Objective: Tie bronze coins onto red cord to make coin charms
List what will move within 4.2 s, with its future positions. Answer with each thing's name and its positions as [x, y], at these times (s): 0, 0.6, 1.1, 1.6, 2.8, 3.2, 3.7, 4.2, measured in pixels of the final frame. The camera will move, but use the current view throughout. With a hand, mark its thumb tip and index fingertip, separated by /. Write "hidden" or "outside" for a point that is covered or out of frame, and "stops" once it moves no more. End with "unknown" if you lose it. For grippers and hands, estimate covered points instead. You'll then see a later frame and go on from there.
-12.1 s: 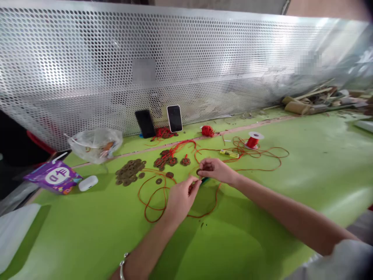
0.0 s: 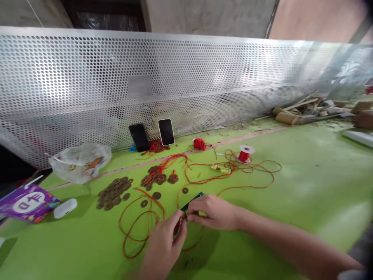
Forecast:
red cord being tied: [195, 244] [188, 247] [188, 249] [186, 249] [186, 247] stops
bronze coin: [185, 190] [185, 190] [186, 190] [188, 191] [177, 207] [175, 208] [177, 211] [176, 206]
left hand: [185, 222]/[187, 230] [179, 221]/[181, 226] [175, 211]/[176, 215] [175, 210]/[175, 214] [172, 211]/[175, 215] [173, 213]/[177, 214] [174, 216]/[176, 213] [173, 212]/[174, 214]
right hand: [188, 220]/[191, 221] [191, 215]/[190, 219] [187, 193]/[186, 190] [187, 194]/[188, 190] [177, 210]/[179, 207] [175, 212]/[177, 210] [176, 214]/[177, 215] [174, 208]/[176, 208]

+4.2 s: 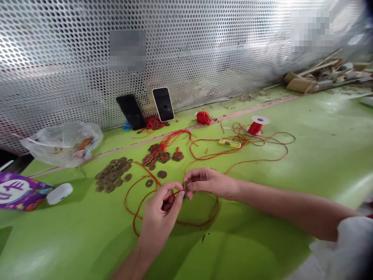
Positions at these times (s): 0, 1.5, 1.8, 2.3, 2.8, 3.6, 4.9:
left hand: [182, 192]/[182, 194] [182, 194]/[182, 192] [187, 196]/[184, 190] [187, 197]/[184, 192] [180, 196]/[184, 192] [178, 193]/[183, 191] [172, 191]/[175, 189]
right hand: [184, 189]/[184, 188] [182, 200]/[187, 193] [187, 196]/[189, 193] [188, 195]/[190, 194] [189, 195]/[190, 194] [191, 192]/[192, 192] [185, 193]/[191, 188]

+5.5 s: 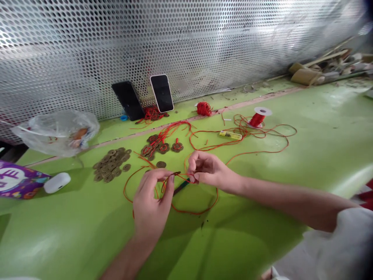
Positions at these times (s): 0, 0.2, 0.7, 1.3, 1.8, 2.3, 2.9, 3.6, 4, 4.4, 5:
red cord being tied: [197, 213] [196, 213] [196, 214] [196, 213] [179, 172] [191, 188] [198, 195] [186, 165] [192, 158] [189, 157] [192, 175]
bronze coin: [176, 173] [178, 178] [167, 169] [174, 173] [154, 165] [154, 164] [168, 171] [153, 163] [162, 166] [164, 166] [167, 169]
left hand: [171, 179]/[173, 177] [172, 180]/[175, 178] [164, 173]/[162, 172] [169, 177]/[170, 175] [152, 166]/[149, 165] [154, 166]/[150, 164] [163, 173]/[163, 171] [154, 166]/[152, 164] [158, 170]/[160, 168] [159, 170]/[158, 169] [165, 171]/[163, 170]
right hand: [191, 182]/[194, 172] [203, 189]/[198, 188] [185, 191]/[182, 179] [186, 166]/[183, 176] [194, 175]/[202, 190] [218, 197]/[191, 224] [279, 245]/outside [219, 180]/[207, 183] [227, 153]/[217, 157] [214, 169]/[212, 176] [200, 225]/[198, 236]

